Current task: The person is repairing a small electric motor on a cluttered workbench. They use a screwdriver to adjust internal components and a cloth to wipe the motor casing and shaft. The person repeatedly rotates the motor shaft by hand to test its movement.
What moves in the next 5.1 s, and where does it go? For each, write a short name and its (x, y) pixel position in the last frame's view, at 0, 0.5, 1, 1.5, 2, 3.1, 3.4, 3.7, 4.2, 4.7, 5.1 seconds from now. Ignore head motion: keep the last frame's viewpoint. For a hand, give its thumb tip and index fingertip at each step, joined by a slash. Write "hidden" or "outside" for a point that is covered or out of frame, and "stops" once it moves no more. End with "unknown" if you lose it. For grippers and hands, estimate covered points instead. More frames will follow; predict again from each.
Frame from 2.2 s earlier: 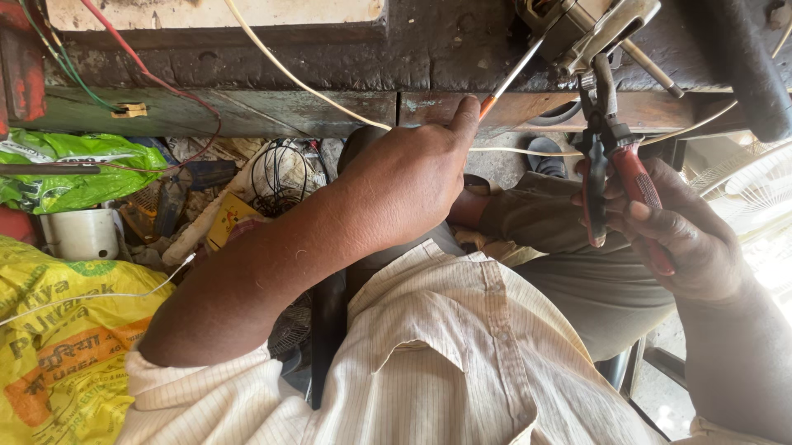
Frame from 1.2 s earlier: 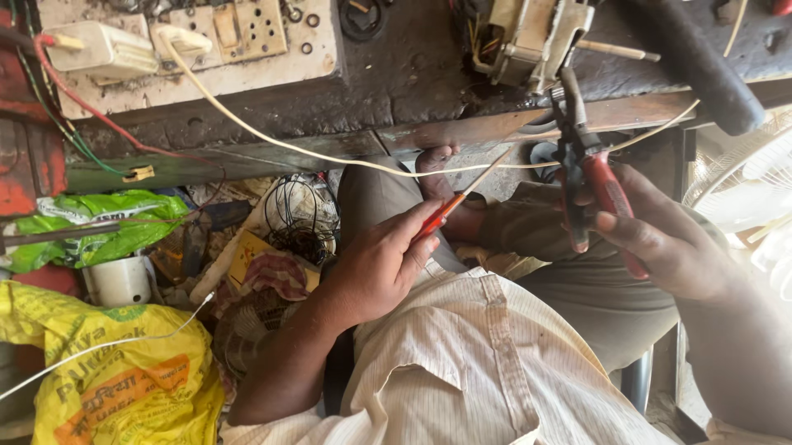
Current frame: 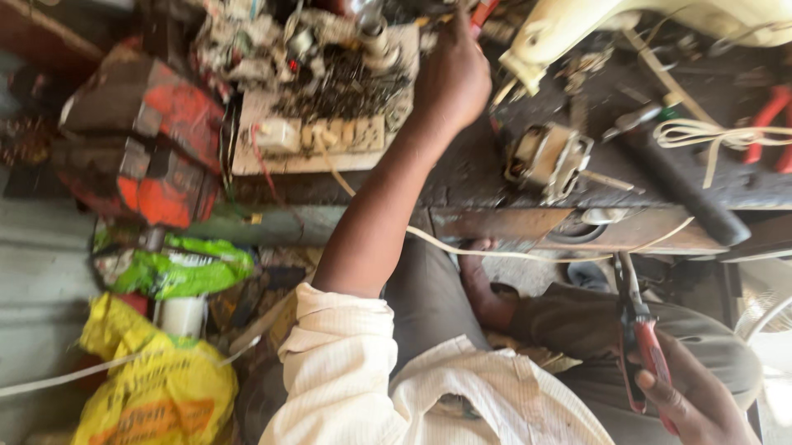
red-handled screwdriver: (480, 15) (449, 47) stops
red and black pliers: (637, 328) (774, 244) (732, 120) (715, 119) stops
small electric motor with shaft: (549, 162) (574, 155) (558, 162) (550, 164) (550, 153) (546, 162) (545, 166) (548, 164) (547, 161) (546, 153) (554, 153)
left hand: (480, 45)/outside (606, 169)/(572, 118) (573, 169)/(581, 118) (539, 211)/(530, 133) (546, 215)/(532, 131) (546, 208)/(526, 127) (551, 211)/(532, 130) (543, 208)/(531, 132) (530, 197)/(510, 134) (535, 198)/(513, 128) (546, 205)/(521, 124)
right hand: (645, 376)/(634, 332) (742, 297)/(770, 271) (734, 166)/(755, 144) (714, 152)/(749, 130) (584, 239)/(631, 208) (567, 234)/(620, 207) (569, 235)/(622, 201) (567, 236)/(623, 201) (574, 243)/(618, 213) (578, 244)/(631, 215) (580, 231)/(626, 204)

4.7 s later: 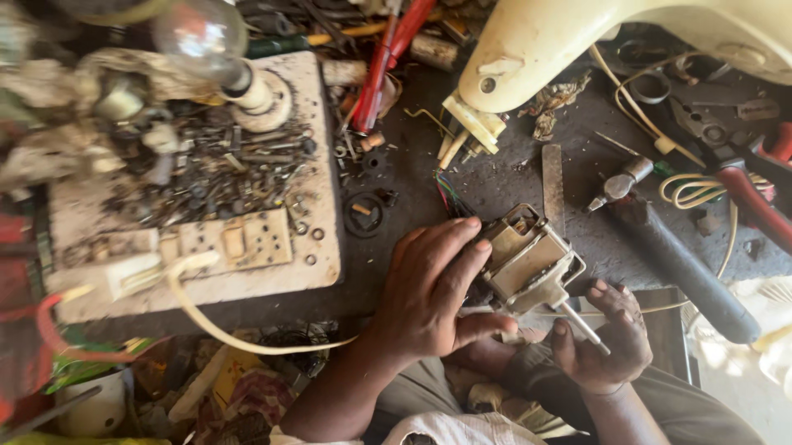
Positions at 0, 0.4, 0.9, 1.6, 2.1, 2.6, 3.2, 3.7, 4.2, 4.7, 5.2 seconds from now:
small electric motor with shaft: (526, 262) (538, 284) (541, 297) (544, 287) (538, 284) (535, 270) (539, 268) (539, 272) (536, 270) (537, 272) (554, 271)
left hand: (511, 334)/(480, 244) (523, 348)/(490, 251) (528, 351)/(492, 253) (525, 343)/(486, 243) (523, 341)/(485, 246) (522, 344)/(486, 249) (533, 345)/(506, 264) (533, 348)/(507, 269) (532, 346)/(503, 265) (533, 345)/(505, 261) (540, 328)/(529, 254)
right hand: (563, 320)/(629, 309) (566, 317)/(624, 314) (605, 376)/(687, 345) (587, 370)/(634, 374) (592, 337)/(620, 349) (591, 340)/(623, 347) (584, 328)/(610, 338) (578, 322)/(596, 334) (581, 325)/(597, 339) (578, 322)/(592, 331) (587, 354)/(622, 355)

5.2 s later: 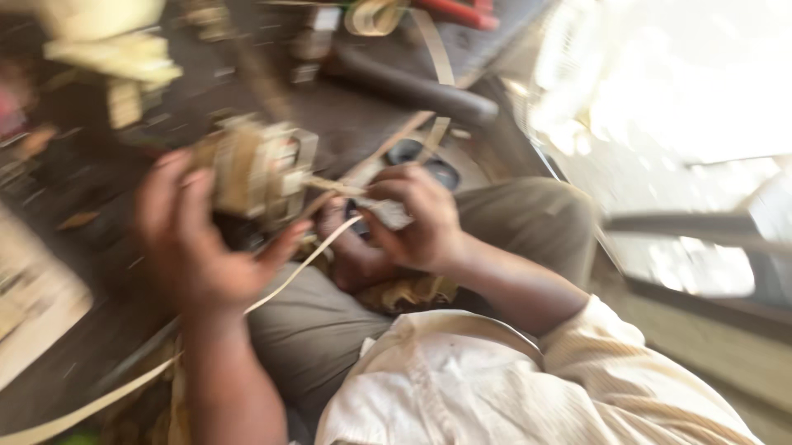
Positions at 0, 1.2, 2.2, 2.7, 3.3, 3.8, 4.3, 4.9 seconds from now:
small electric motor with shaft: (257, 169) (262, 171) (249, 183) (256, 184) (257, 186) (252, 190) stops
left hand: (301, 221)/(198, 174) (304, 227)/(172, 186) (275, 236)/(164, 189) (288, 244)/(175, 196) (296, 249)/(169, 201) (289, 245)/(169, 204) (290, 239)/(162, 195) (290, 237)/(158, 203)
right hand: (363, 210)/(370, 192) (370, 200)/(379, 192) (380, 274)/(315, 157) (377, 275)/(257, 158) (373, 279)/(254, 169) (368, 285)/(246, 174) (375, 277)/(254, 163) (356, 253)/(257, 135)

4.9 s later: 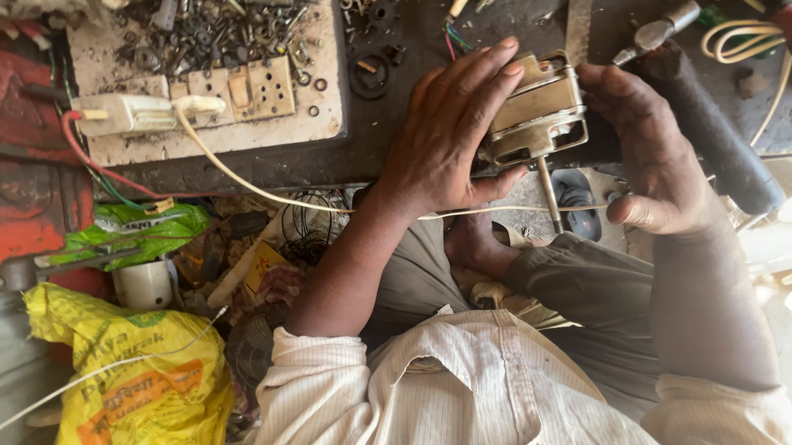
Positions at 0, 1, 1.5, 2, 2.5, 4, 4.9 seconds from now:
small electric motor with shaft: (532, 109) (583, 105) (552, 82) (547, 93) stops
left hand: (528, 171)/(509, 70) (567, 156)/(550, 63) (522, 179)/(507, 105) (220, 144)/(165, 94) (229, 126)/(171, 62) (233, 146)/(185, 97) (450, 226)/(408, 171)
right hand: (616, 224)/(609, 75) (572, 202)/(568, 89) (584, 191)/(589, 86) (592, 165)/(588, 56) (652, 154)/(640, 58) (660, 158)/(629, 74) (565, 233)/(620, 220)

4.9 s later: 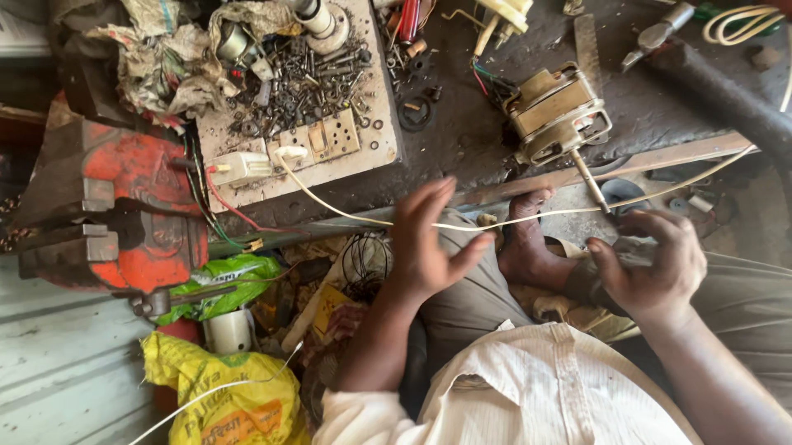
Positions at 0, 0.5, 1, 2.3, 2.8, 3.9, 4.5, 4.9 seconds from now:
left hand: (481, 233)/(439, 186) (555, 166)/(510, 85) (551, 167)/(505, 89) (546, 170)/(498, 89) (548, 170)/(503, 89) (565, 169)/(516, 70) (578, 152)/(545, 43) (576, 160)/(548, 53)
right hand: (590, 232)/(638, 212) (595, 201)/(618, 205) (626, 206)/(622, 193) (558, 239)/(575, 209) (550, 251)/(561, 218) (543, 265)/(555, 228) (538, 272)/(550, 237) (537, 273)/(548, 236)

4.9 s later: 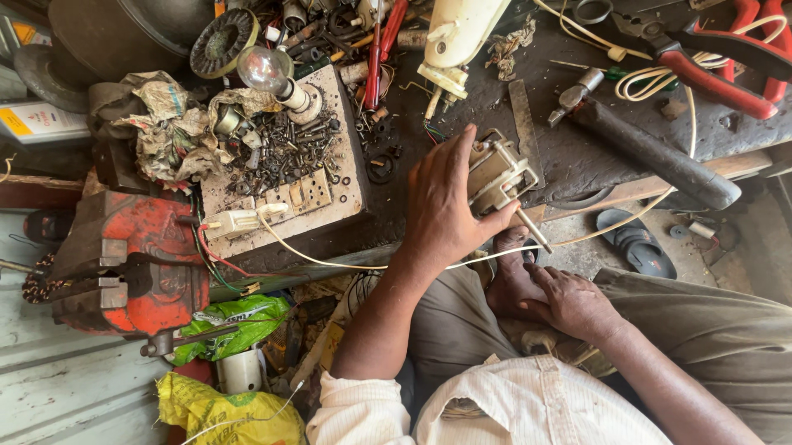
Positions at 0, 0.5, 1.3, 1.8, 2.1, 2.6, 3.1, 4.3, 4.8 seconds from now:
small electric motor with shaft: (495, 176) (492, 197) (445, 201) (447, 202) (450, 199) (443, 198) (439, 196) (425, 204) (421, 201)
left hand: (514, 207)/(466, 125) (506, 229)/(458, 170) (451, 235)/(402, 170) (442, 242)/(412, 169) (441, 238)/(414, 165) (438, 240)/(409, 164) (444, 237)/(403, 165) (430, 254)/(385, 184) (420, 247)/(378, 198)
right hand: (523, 305)/(534, 268) (525, 308)/(533, 270) (535, 309)/(539, 265) (538, 310)/(542, 268) (522, 303)/(528, 264) (467, 266)/(485, 200) (474, 256)/(488, 188) (525, 190)/(474, 168) (545, 166)/(503, 149)

